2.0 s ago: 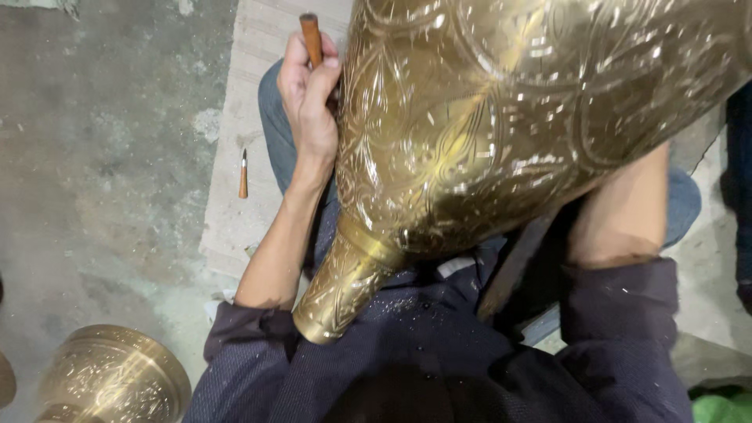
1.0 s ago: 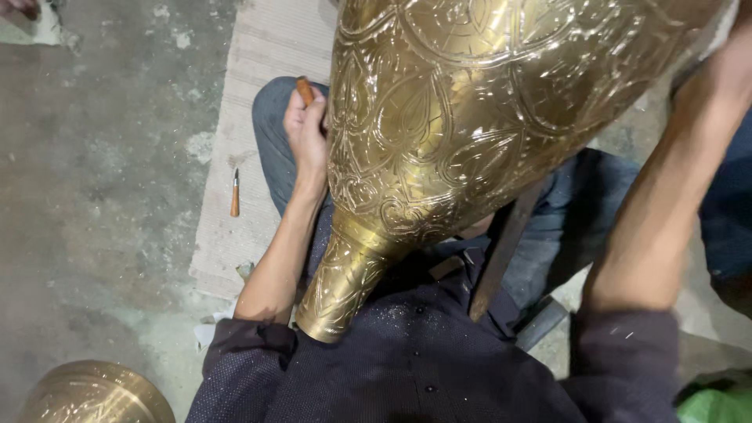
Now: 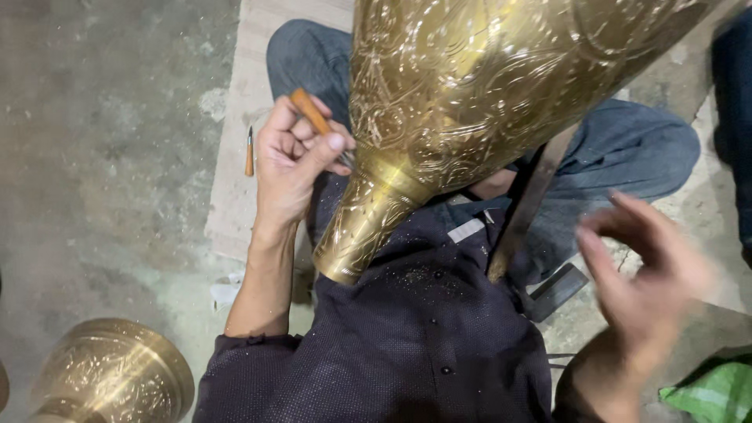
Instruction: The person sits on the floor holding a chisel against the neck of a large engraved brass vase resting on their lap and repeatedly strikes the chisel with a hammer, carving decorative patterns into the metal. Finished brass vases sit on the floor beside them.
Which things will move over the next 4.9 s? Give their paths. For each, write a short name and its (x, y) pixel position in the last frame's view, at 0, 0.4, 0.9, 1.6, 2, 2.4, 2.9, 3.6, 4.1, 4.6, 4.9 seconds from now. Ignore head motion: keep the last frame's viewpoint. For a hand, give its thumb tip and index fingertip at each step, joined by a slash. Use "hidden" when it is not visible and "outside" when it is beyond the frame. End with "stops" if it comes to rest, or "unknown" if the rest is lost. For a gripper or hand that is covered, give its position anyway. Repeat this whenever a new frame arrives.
orange-handled chisel: (320, 122) (346, 145) (353, 143) (358, 142) (377, 154) (382, 152) (381, 152) (371, 152) (370, 153) (369, 157) (372, 159)
long wooden hammer stick: (529, 202) (555, 185) (661, 256) (616, 103) (552, 99) (520, 109) (552, 102) (454, 101) (451, 116) (453, 119) (456, 111)
left hand: (338, 132)/(326, 109) (362, 159)/(358, 126) (369, 159)/(365, 120) (370, 161)/(369, 113) (381, 171)/(386, 140) (389, 172)/(395, 133) (388, 171)/(391, 143) (383, 170)/(385, 131) (379, 173)/(382, 133) stops
right hand: (568, 241)/(599, 218) (526, 233)/(553, 213) (615, 261)/(626, 248) (612, 189)/(618, 168) (604, 181)/(591, 159) (565, 174)/(566, 129) (540, 161)/(549, 112) (550, 159)/(545, 119) (553, 161)/(538, 120) (553, 147)/(544, 99) (568, 159)/(551, 106)

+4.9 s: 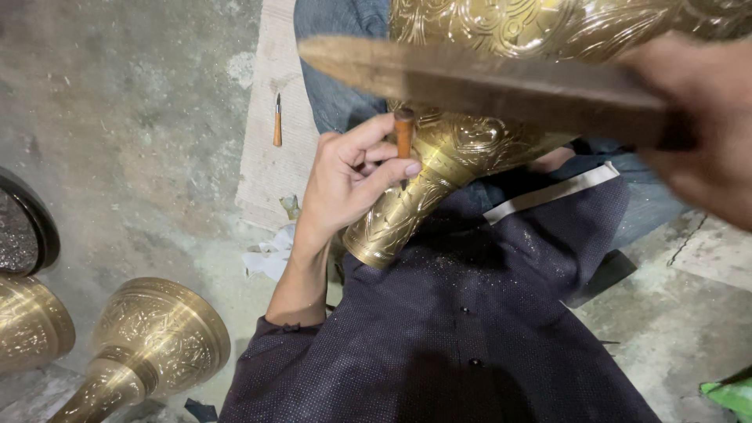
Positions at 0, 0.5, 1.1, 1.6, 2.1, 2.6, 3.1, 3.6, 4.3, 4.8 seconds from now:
orange-handled chisel: (404, 142) (401, 145) (401, 151) (399, 154) (399, 158) (400, 166) (401, 171) (397, 175) (401, 183) (404, 191)
long wooden hammer stick: (499, 87) (494, 102) (504, 102) (514, 97) (616, 81) (503, 95) (496, 122) (526, 111) (487, 142) (438, 148)
left hand: (412, 163)/(414, 114) (413, 166)/(411, 123) (415, 168)/(408, 123) (415, 173)/(407, 129) (415, 175)/(403, 133) (418, 180)/(405, 140) (418, 184)/(406, 149) (415, 187)/(399, 154) (420, 192)/(407, 173) (421, 195)/(402, 191)
right hand: (626, 146)/(614, 84) (607, 132)/(603, 75) (625, 137)/(600, 80) (625, 142)/(605, 96) (600, 135)/(591, 80) (597, 141)/(588, 92) (594, 146)/(586, 102) (594, 149)/(587, 111) (598, 156)/(591, 125) (612, 167)/(611, 140)

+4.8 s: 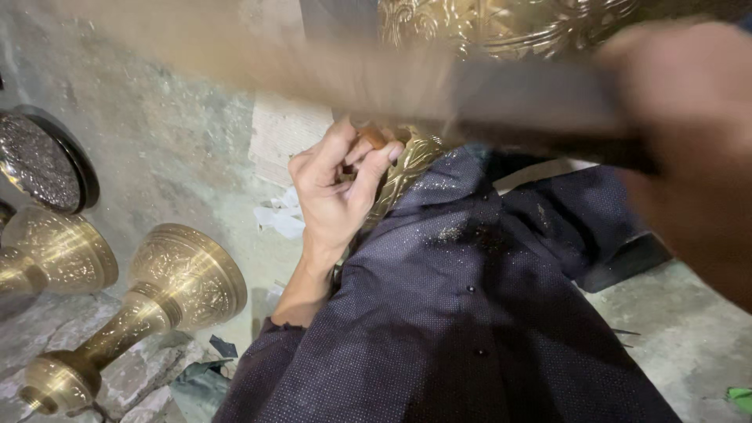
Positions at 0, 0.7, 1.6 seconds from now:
long wooden hammer stick: (411, 88) (456, 112) (350, 153)
left hand: (393, 143)/(371, 137) (390, 150)/(368, 163) (376, 171)/(360, 172)
right hand: (613, 115)/(614, 80) (603, 133)/(610, 83) (636, 164)/(624, 138)

